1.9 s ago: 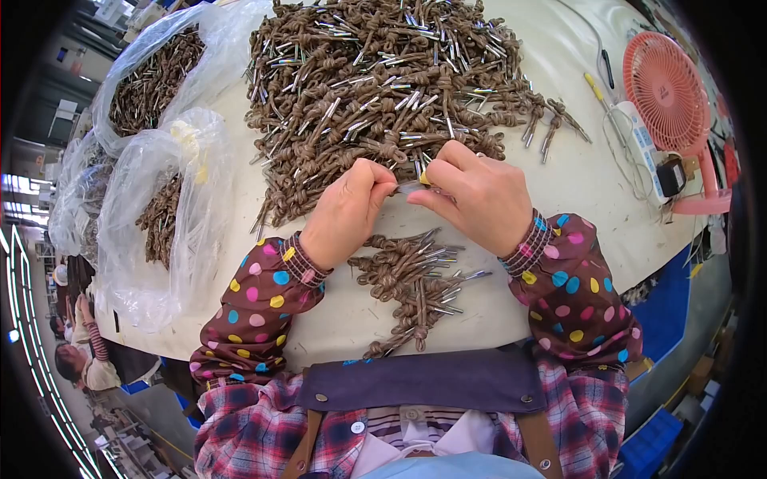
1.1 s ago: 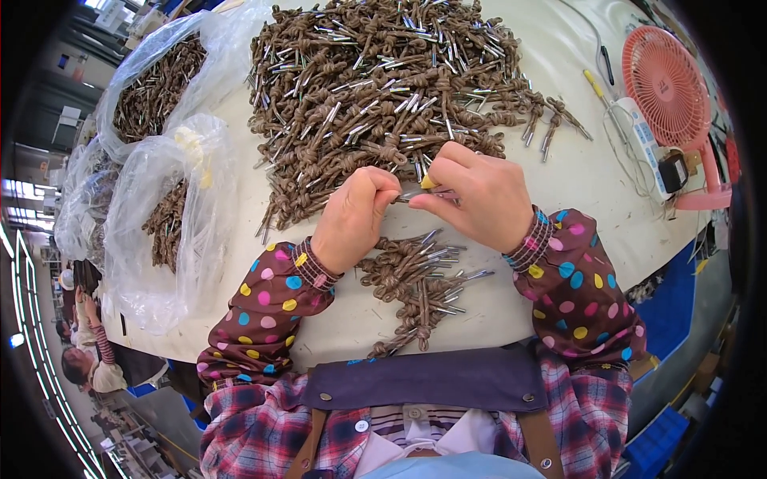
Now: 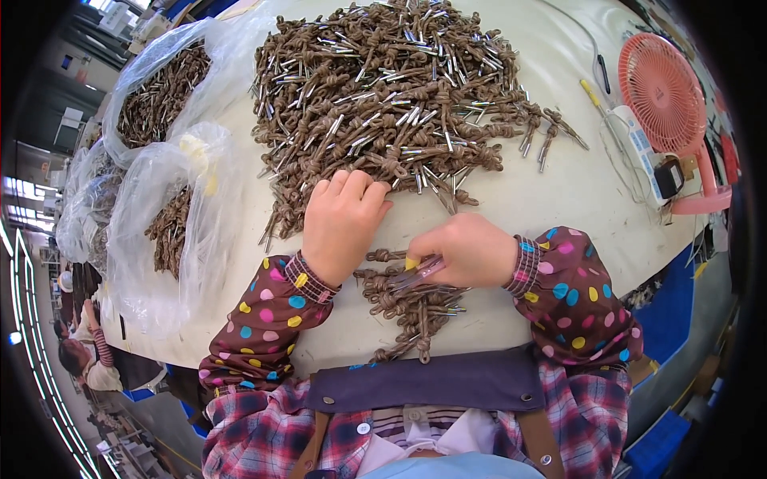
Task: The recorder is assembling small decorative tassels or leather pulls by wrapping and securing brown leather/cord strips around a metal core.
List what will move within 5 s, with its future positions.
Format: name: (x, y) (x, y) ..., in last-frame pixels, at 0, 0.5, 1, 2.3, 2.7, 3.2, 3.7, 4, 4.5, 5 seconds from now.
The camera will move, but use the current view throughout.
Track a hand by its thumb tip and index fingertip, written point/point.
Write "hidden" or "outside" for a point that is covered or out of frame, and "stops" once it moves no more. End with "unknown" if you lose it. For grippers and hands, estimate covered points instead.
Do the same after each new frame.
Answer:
small thread snips: (418, 273) (452, 189) (454, 178) (421, 194) (421, 196) (448, 180) (438, 210) (438, 211) (448, 190) (440, 198)
knotted brown cord with metal tips: hidden (380, 176) (405, 175) (401, 195) (403, 199) (411, 187) (398, 208) (399, 214) (410, 203) (401, 200)
left hand: (386, 209)/(384, 190) (364, 173)/(362, 158) (372, 180)/(375, 149) (392, 189)/(384, 187) (396, 192)/(388, 189) (390, 186)/(390, 178) (404, 223)/(416, 192) (404, 215)/(409, 202) (384, 193)/(393, 173) (408, 211)/(399, 191)
right hand: (418, 277)/(418, 263) (432, 198)/(433, 167) (435, 183)/(437, 176) (417, 204)/(444, 192) (420, 207)/(444, 196) (425, 197)/(431, 191) (439, 210)/(443, 198) (447, 209)/(440, 196) (441, 205)/(448, 182) (450, 200)/(440, 182)

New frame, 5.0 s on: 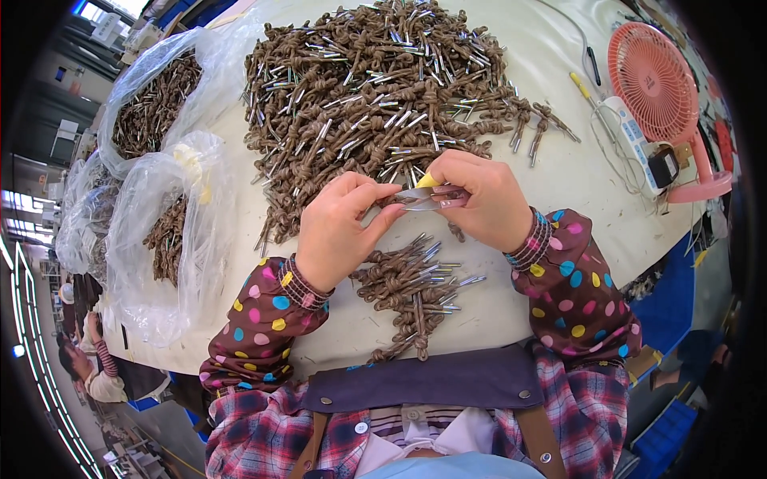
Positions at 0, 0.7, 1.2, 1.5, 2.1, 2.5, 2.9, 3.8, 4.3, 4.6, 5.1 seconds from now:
small thread snips: (431, 198) (443, 186) (425, 196) (423, 195) (418, 198) (416, 200) (434, 186) (459, 172) (458, 161) (431, 197) (452, 167)
knotted brown cord with metal tips: (393, 201) (403, 205) (391, 202) (393, 200) (396, 205) (397, 206) (396, 201) (422, 266) (437, 266) (437, 266) hidden
knotted brown cord with metal tips: hidden hidden hidden hidden hidden hidden hidden hidden (422, 191) (388, 213) (442, 269)
left hand: (400, 211)/(391, 191) (386, 207)/(391, 200) (385, 196)/(377, 189) (383, 194)/(376, 187) (391, 200)/(381, 192) (392, 200)/(381, 193) (386, 194)/(376, 188) (425, 306)/(427, 250) (429, 229)/(426, 210) (392, 221)/(387, 186) (403, 298)/(409, 278)
right hand: (442, 199)/(431, 181) (423, 201)/(432, 187) (420, 205)/(427, 176) (417, 210)/(439, 187) (416, 208)/(441, 192) (416, 210)/(440, 192) (420, 198)/(439, 170) (437, 181)/(445, 172) (438, 168)/(452, 159) (424, 201)/(412, 169) (439, 174)/(440, 159)

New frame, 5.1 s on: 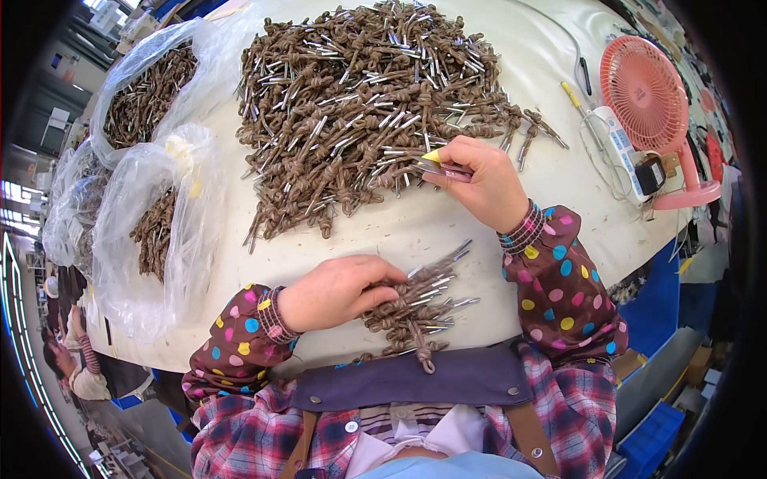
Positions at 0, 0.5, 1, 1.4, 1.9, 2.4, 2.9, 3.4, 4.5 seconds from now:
small thread snips: (443, 169) (428, 190) (416, 198) (426, 190) (415, 196) (403, 206) (397, 207) (406, 207) (421, 192)
knotted brown cord with metal tips: (401, 174) (390, 191) (380, 200) (391, 206) (380, 206) (381, 210) (383, 214) (383, 213) (391, 200)
left hand: (392, 296)/(398, 277) (371, 205)/(377, 177) (370, 208)/(384, 204) (374, 208)/(374, 195) (369, 193)/(365, 195) (375, 197)/(368, 200) (376, 199)/(368, 198) (379, 199)/(366, 197) (375, 215)/(383, 191)
right hand: (431, 175)/(432, 161) (411, 203)/(415, 198) (409, 205)/(415, 193) (405, 201)/(411, 206) (403, 201)/(418, 176) (397, 215)/(423, 203) (400, 218)/(423, 207) (399, 214)/(422, 201) (408, 205)/(420, 191)

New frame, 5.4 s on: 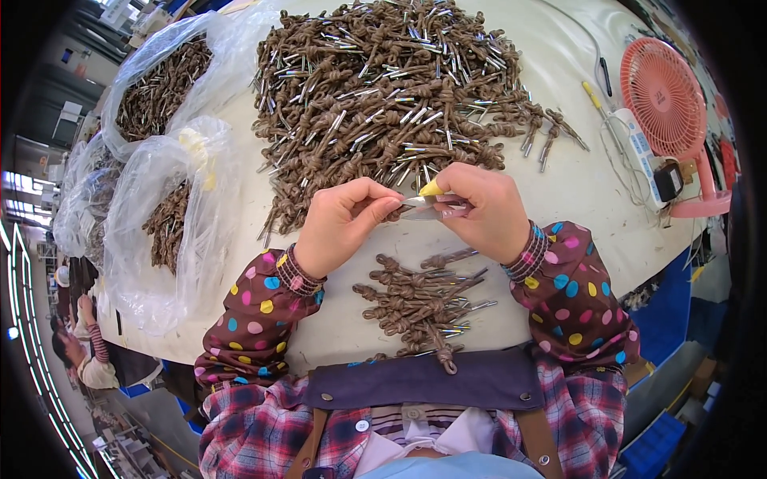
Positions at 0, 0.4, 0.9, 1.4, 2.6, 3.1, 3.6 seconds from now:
small thread snips: (435, 205) (436, 197) (429, 204) (432, 206) (436, 198) (433, 256) (443, 194)
knotted brown cord with metal tips: (397, 211) (396, 203) (401, 206) (402, 208) (395, 198) (416, 278) hidden
left hand: (391, 202)/(395, 198) (389, 196)/(390, 192) (392, 197)/(395, 196) (395, 198)/(395, 197) (351, 179)/(359, 169) (386, 204)/(393, 186) (380, 183)/(383, 172)
right hand: (432, 208)/(436, 193) (428, 210)/(448, 185) (415, 213)/(444, 201) (417, 212)/(443, 201) (427, 210)/(442, 198) (428, 271)/(429, 250) (435, 200)/(433, 180)

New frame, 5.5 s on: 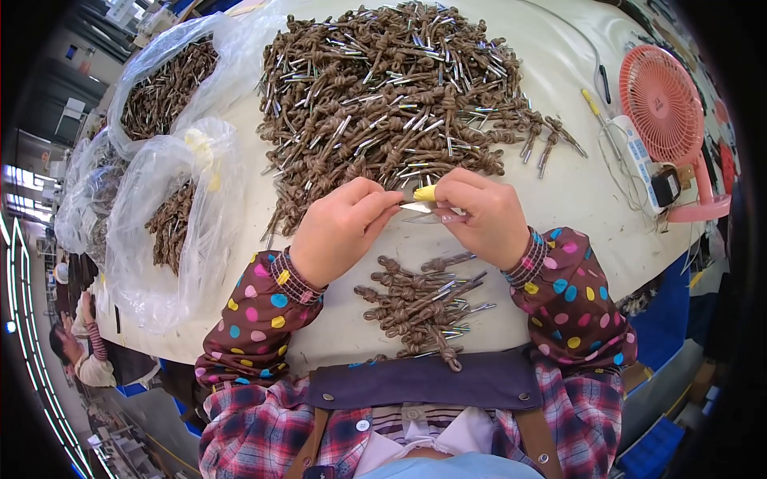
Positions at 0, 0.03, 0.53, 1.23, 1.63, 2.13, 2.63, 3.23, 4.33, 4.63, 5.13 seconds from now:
small thread snips: (433, 212) (432, 212) (436, 200) (424, 204) (433, 202) (433, 205) (439, 195) (439, 199) (428, 206) (440, 202) (426, 282)
knotted brown cord with metal tips: (404, 196) (403, 196) (399, 201) (405, 206) (404, 206) (404, 207) (401, 198) (409, 207) (406, 207) (405, 208) (407, 280)
left hand: (391, 214)/(400, 193) (387, 212)/(399, 195) (388, 201)/(383, 191) (396, 205)/(391, 197) (397, 202)/(390, 194) (393, 202)/(390, 193) (393, 207)/(397, 183) (395, 212)/(399, 201) (392, 205)/(396, 198) (392, 208)/(389, 198) (379, 207)/(380, 196)
right hand: (437, 209)/(433, 199) (437, 210)/(433, 200) (427, 207)/(436, 183) (424, 213)/(447, 202) (424, 207)/(448, 195) (426, 209)/(447, 197) (427, 203)/(437, 196) (426, 210)/(437, 194) (421, 214)/(448, 201) (425, 211)/(444, 189) (431, 301)/(429, 267)

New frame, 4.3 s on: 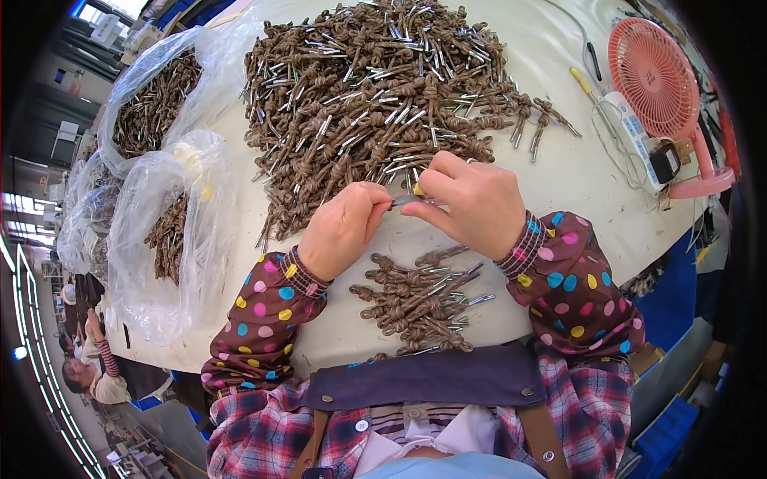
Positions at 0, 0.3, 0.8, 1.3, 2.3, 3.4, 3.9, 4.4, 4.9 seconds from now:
small thread snips: (416, 201) (427, 196) (420, 279) (438, 188) (423, 208) (413, 203) (408, 204) (434, 183) (422, 199)
knotted brown cord with metal tips: (394, 204) (393, 205) (401, 278) hidden hidden hidden hidden hidden hidden
knotted brown cord with metal tips: hidden hidden (371, 191) (387, 182) (374, 200) (388, 208) (390, 209) (390, 200) (393, 202)
right hand: (409, 209)/(436, 194) (412, 207)/(431, 182) (426, 297)/(422, 263) (415, 193)/(412, 182) (425, 209)/(423, 197) (407, 210)/(436, 197) (407, 212)/(434, 198) (411, 202)/(420, 190) (419, 199)/(422, 185)

